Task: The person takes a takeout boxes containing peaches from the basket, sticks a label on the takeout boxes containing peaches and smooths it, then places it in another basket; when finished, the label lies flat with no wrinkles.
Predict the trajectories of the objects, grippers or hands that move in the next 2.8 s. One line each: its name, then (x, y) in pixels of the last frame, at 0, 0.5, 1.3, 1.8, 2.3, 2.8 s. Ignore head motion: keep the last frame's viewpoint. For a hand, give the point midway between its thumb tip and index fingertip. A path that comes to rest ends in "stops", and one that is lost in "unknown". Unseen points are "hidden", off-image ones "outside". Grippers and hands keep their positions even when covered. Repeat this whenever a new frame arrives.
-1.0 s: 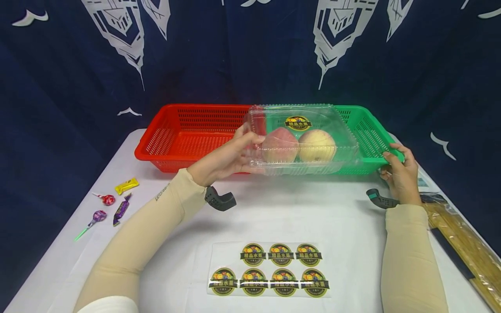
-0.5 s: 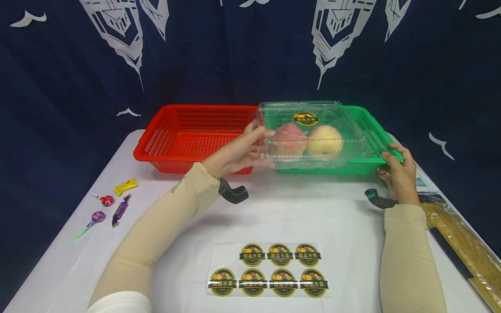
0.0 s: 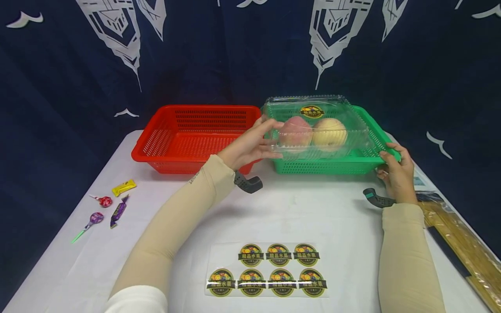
clear plastic box of peaches: (315, 130) (319, 126) (315, 130) (316, 134) (319, 136) (323, 139)
left hand: (277, 120) (286, 116) (290, 121) (295, 123) (296, 122) (292, 120)

